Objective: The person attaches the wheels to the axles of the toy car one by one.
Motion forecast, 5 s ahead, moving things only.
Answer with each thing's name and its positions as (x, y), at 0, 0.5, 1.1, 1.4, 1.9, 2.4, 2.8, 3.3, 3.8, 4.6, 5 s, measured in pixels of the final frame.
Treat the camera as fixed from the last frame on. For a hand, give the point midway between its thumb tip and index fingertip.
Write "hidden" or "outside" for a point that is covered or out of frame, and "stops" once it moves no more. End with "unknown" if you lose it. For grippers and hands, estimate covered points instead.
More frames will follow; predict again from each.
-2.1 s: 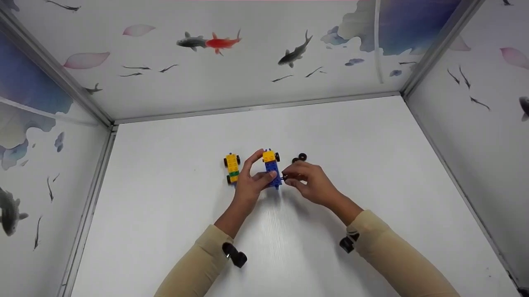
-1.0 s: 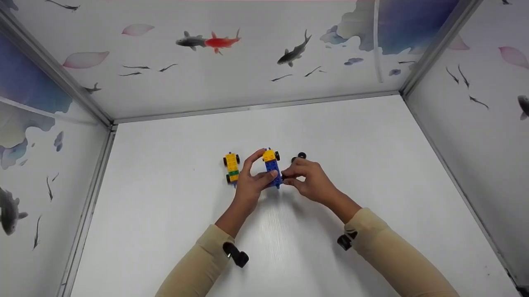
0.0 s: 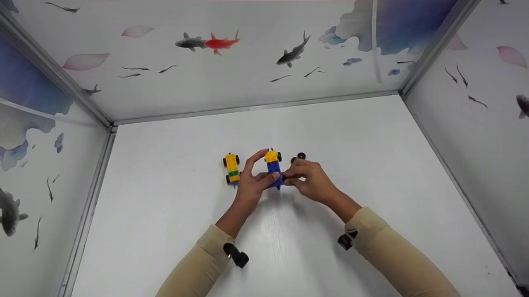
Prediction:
small black wheel: (283, 177) (283, 178) (284, 180) (285, 181) (286, 183) (289, 185) (289, 187) (287, 187) (283, 187) (275, 186) (271, 184)
right hand: (287, 180) (286, 181) (289, 163) (287, 158) (284, 155) (280, 154) (280, 156) (281, 157) (284, 158) (288, 160) (289, 163)

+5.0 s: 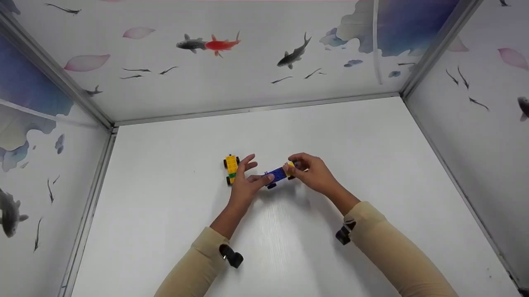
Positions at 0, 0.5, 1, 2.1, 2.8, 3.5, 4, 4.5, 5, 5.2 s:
blue and yellow toy car: (279, 174) (278, 177) (277, 181) (273, 189) (278, 179) (278, 179) (278, 179) (270, 175) stops
small black wheel: (271, 186) (266, 184) (265, 183) hidden (269, 169) (270, 171) (269, 173) (262, 170) stops
left hand: (268, 165) (265, 162) (265, 161) (272, 162) (278, 168) (286, 180) (286, 183) (279, 179) stops
right hand: (289, 165) (287, 176) (286, 184) (281, 194) (286, 185) (285, 184) (284, 185) (288, 177) (303, 169) (305, 167)

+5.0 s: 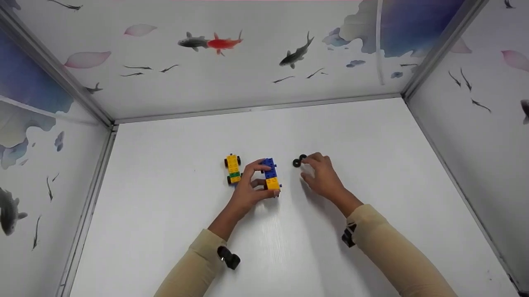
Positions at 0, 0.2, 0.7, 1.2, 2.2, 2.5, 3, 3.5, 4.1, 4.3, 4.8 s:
small black wheel: (303, 158) (302, 157) (306, 164) (310, 170) (302, 165) (294, 165) (288, 165) stops
right hand: (304, 169) (306, 167) (310, 170) (312, 175) (302, 169) (296, 167) (290, 168) (287, 169) stops

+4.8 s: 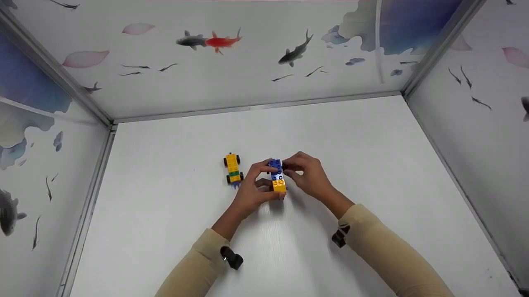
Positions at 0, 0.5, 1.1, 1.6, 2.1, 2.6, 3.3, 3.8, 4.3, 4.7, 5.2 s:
right hand: (286, 169) (286, 169) (287, 168) (287, 168) (286, 168) (286, 169) (298, 167) (296, 169) (300, 172) stops

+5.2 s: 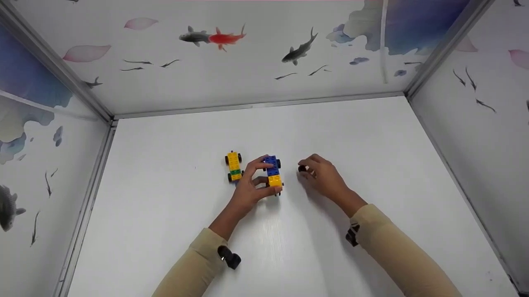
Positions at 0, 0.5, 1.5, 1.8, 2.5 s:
small black wheel: (303, 168) (297, 170) (285, 178) (284, 180) (282, 181)
right hand: (303, 171) (298, 171) (287, 181) (286, 182) (285, 186)

